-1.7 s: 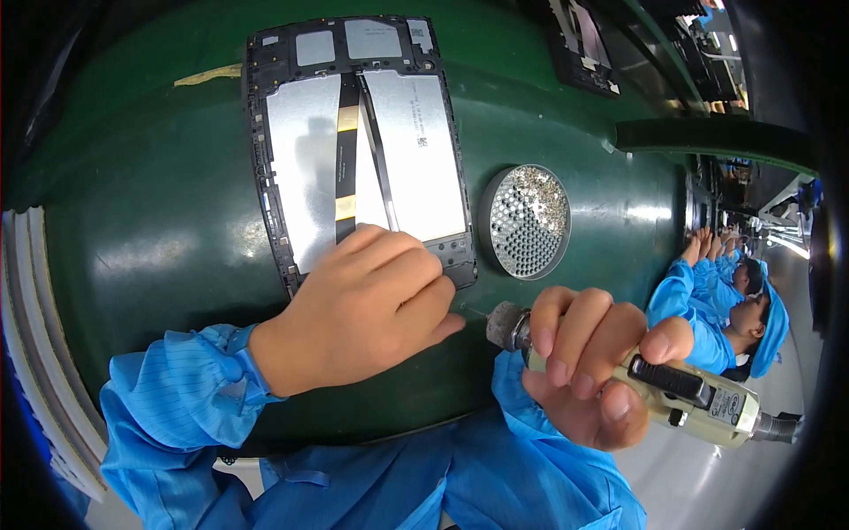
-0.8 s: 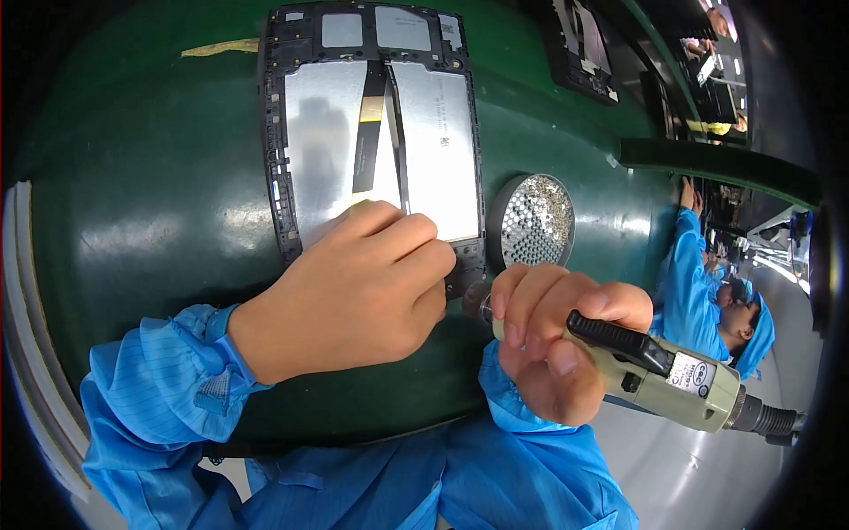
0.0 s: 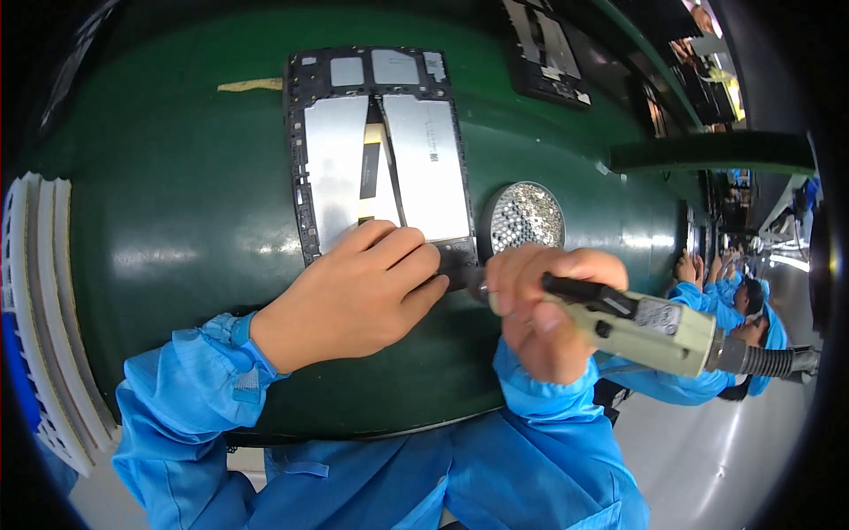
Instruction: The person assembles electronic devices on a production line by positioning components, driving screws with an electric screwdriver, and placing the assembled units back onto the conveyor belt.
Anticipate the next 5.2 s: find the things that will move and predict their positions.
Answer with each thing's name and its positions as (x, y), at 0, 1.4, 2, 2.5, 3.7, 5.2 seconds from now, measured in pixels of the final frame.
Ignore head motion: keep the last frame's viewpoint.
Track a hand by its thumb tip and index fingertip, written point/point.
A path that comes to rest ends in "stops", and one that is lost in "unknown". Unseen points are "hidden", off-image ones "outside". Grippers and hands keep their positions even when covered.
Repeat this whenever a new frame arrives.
pale green electric screwdriver: (624, 325) (644, 300) (614, 245) (613, 238) (648, 268) (624, 255)
black and silver tablet assembly: (379, 170) (299, 56) outside outside outside hidden
black and silver tablet assembly: (544, 46) (544, 46) outside outside (348, 260) (331, 193)
left hand: (413, 305)/(431, 285) (273, 192)/(312, 152) (421, 84)/(440, 32) (394, 16)/outside (387, 353)/(404, 337) (382, 340)/(413, 322)
right hand: (533, 309)/(570, 267) (603, 273)/(628, 252) (580, 231)/(602, 213) (581, 236)/(599, 204) (612, 257)/(618, 211) (554, 241)/(591, 190)

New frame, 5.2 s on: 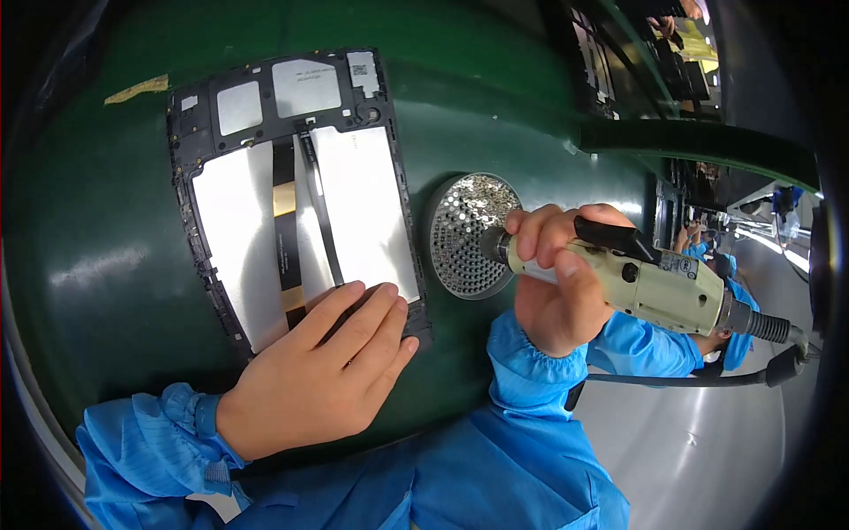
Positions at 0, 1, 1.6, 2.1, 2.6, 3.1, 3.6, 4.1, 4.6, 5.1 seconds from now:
pale green electric screwdriver: (634, 278) (630, 411) (593, 427) (584, 442) (631, 292) (619, 286) (645, 364) (623, 279) (621, 277) (573, 463)
left hand: (374, 360)/(405, 339) (376, 358)/(404, 338) (382, 364)/(404, 340) (385, 364)/(404, 341) (376, 360)/(401, 340) (376, 356)/(401, 336) (378, 372)/(381, 359) (376, 369)/(379, 360) (376, 369)/(377, 361) (358, 379)/(359, 367)
right hand: (560, 261)/(600, 202) (570, 412)/(628, 355) (521, 420)/(558, 375) (491, 418)/(536, 392) (567, 270)/(604, 210) (548, 266)/(590, 208) (608, 362)/(666, 292) (561, 260)/(591, 199) (553, 255)/(587, 202) (482, 460)/(534, 428)

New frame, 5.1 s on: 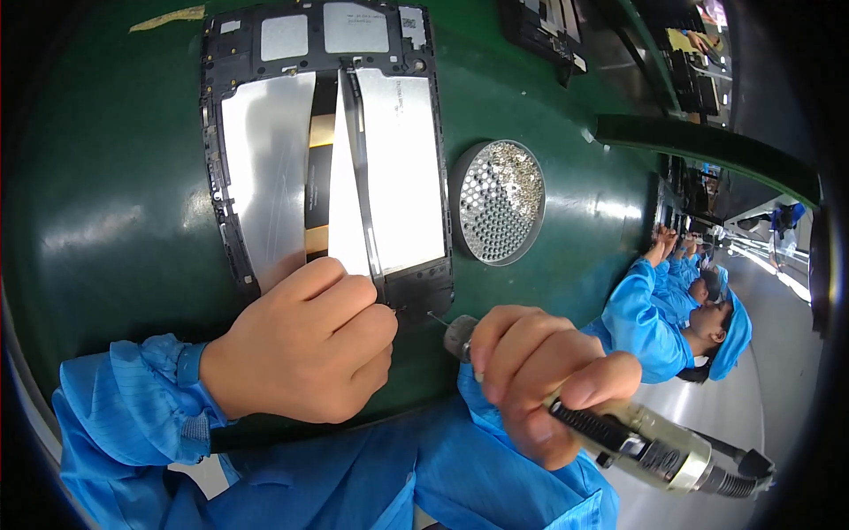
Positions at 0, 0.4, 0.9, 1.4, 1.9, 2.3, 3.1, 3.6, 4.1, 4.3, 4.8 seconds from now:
pale green electric screwdriver: (617, 427) (586, 439) (588, 462) (672, 325) (670, 312) (663, 310) (663, 309) (660, 314) (658, 315) (656, 312) (650, 308)
black and silver tablet assembly: (329, 156) (324, 165) (330, 162) (324, 155) (325, 153) (335, 150) (337, 153) (341, 161) (360, 174) (359, 174) (347, 189)
left hand: (371, 345)/(373, 332) (366, 353)/(361, 347) (370, 355)/(374, 339) (376, 341)/(401, 316) (377, 352)/(398, 328) (375, 346)/(392, 326) (364, 348)/(392, 319) (354, 339)/(374, 328) (335, 344)/(367, 269) (354, 337)/(375, 269) (325, 345)/(295, 309)
right hand: (520, 429)/(581, 390) (477, 422)/(539, 395) (464, 425)/(521, 408) (635, 312)/(667, 273) (627, 302)/(660, 257) (620, 298)/(654, 262) (621, 297)/(650, 260) (618, 303)/(651, 264) (621, 297)/(650, 265) (614, 288)/(643, 258) (607, 283)/(636, 258)

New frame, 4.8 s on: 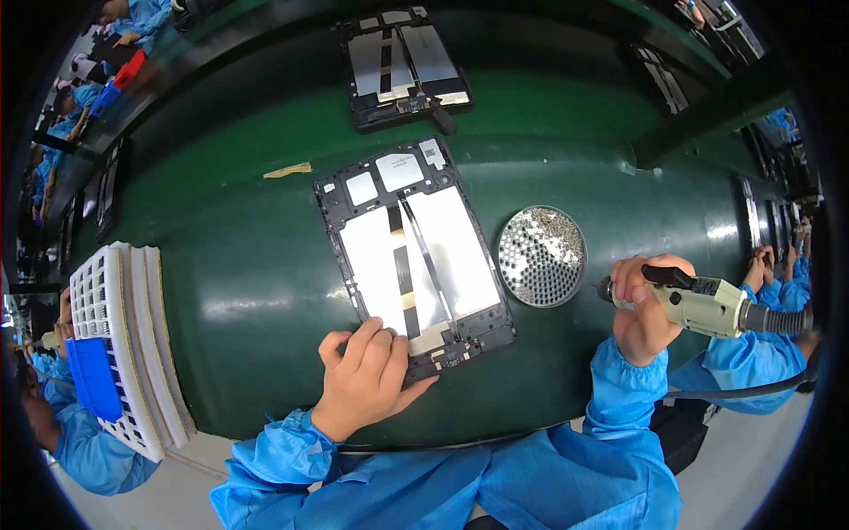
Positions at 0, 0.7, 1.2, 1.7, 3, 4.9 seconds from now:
pale green electric screwdriver: (687, 302) (673, 287) (675, 269) (676, 249) (688, 269) (631, 288)
black and silver tablet assembly: (411, 258) (228, 168) (224, 103) (224, 103) (224, 103) hidden
black and silver tablet assembly: (403, 69) (403, 69) (370, 43) (341, 50) (401, 287) (396, 255)
left hand: (425, 375)/(398, 341) (227, 256)/(208, 230) (363, 134)/(362, 76) (302, 112)/(312, 72) (441, 375)/(449, 361) (457, 367)/(474, 340)
right hand: (636, 291)/(658, 259) (626, 277)/(646, 255) (631, 261)/(649, 241) (627, 244)/(654, 215) (643, 260)/(651, 228) (579, 296)/(596, 249)

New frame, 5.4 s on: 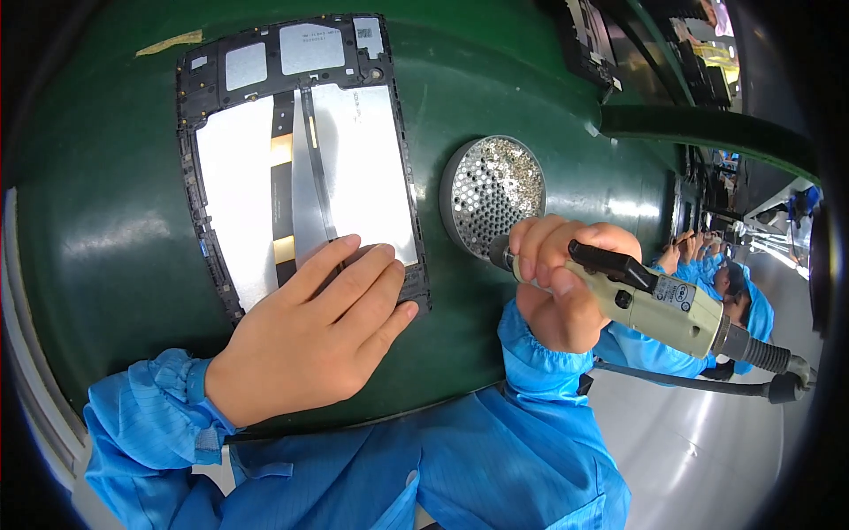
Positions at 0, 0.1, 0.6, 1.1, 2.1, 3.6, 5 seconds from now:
pale green electric screwdriver: (630, 294) (641, 302) (605, 401) (594, 402) (633, 296) (543, 455) (665, 331)
black and silver tablet assembly: (300, 166) (298, 168) (295, 172) (293, 178) (291, 172) (279, 198) (330, 253)
left hand: (371, 333)/(401, 307) (373, 330)/(404, 305) (376, 330)/(400, 300) (379, 329)/(398, 303) (374, 325)/(403, 306) (360, 348)/(366, 333) (338, 342)/(359, 328)
right hand: (556, 277)/(596, 229) (581, 288)/(622, 238) (532, 394)/(582, 348) (507, 389)/(553, 344) (565, 289)/(605, 235) (450, 425)/(485, 384) (621, 315)/(658, 275)

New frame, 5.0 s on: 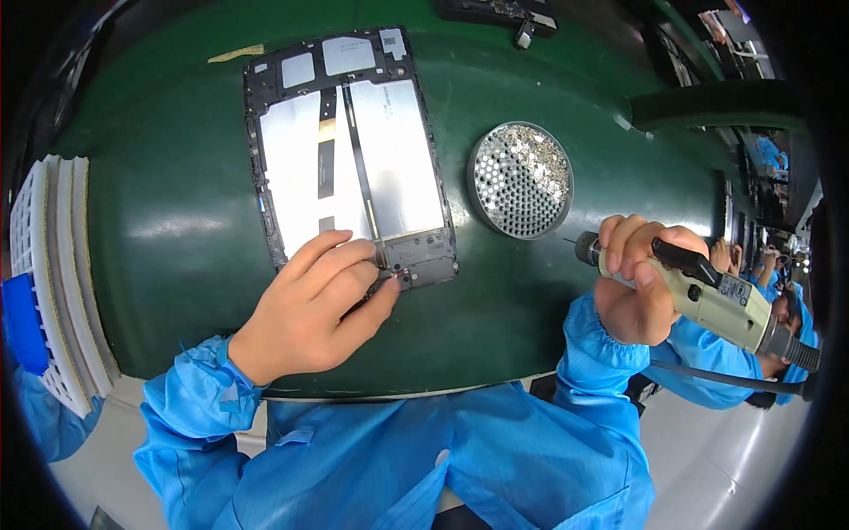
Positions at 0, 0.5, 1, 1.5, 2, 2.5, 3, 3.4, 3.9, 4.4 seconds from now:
pale green electric screwdriver: (692, 291) (689, 279) (678, 261) (668, 266) (686, 266) (684, 268) (683, 266) (685, 270) stops
black and silver tablet assembly: (348, 166) (294, 4) outside stops
black and silver tablet assembly: (501, 11) (501, 11) outside outside (391, 176) (380, 180) (390, 175) (385, 174) (378, 171) (378, 173)
left hand: (374, 308)/(392, 289) (288, 143)/(307, 110) (425, 28)/outside outside (331, 291)/(348, 245) (396, 332)/(411, 321) (411, 315)/(428, 299) (427, 303)/(444, 286) (422, 313)/(434, 297) (410, 314)/(421, 296)
right hand: (643, 278)/(676, 231) (628, 258)/(659, 226) (627, 237)/(659, 213) (608, 232)/(641, 213) (627, 242)/(653, 206) (631, 251)/(658, 212) (630, 248)/(655, 212) (631, 249)/(662, 213) (636, 247)/(666, 207) (636, 257)/(668, 197)

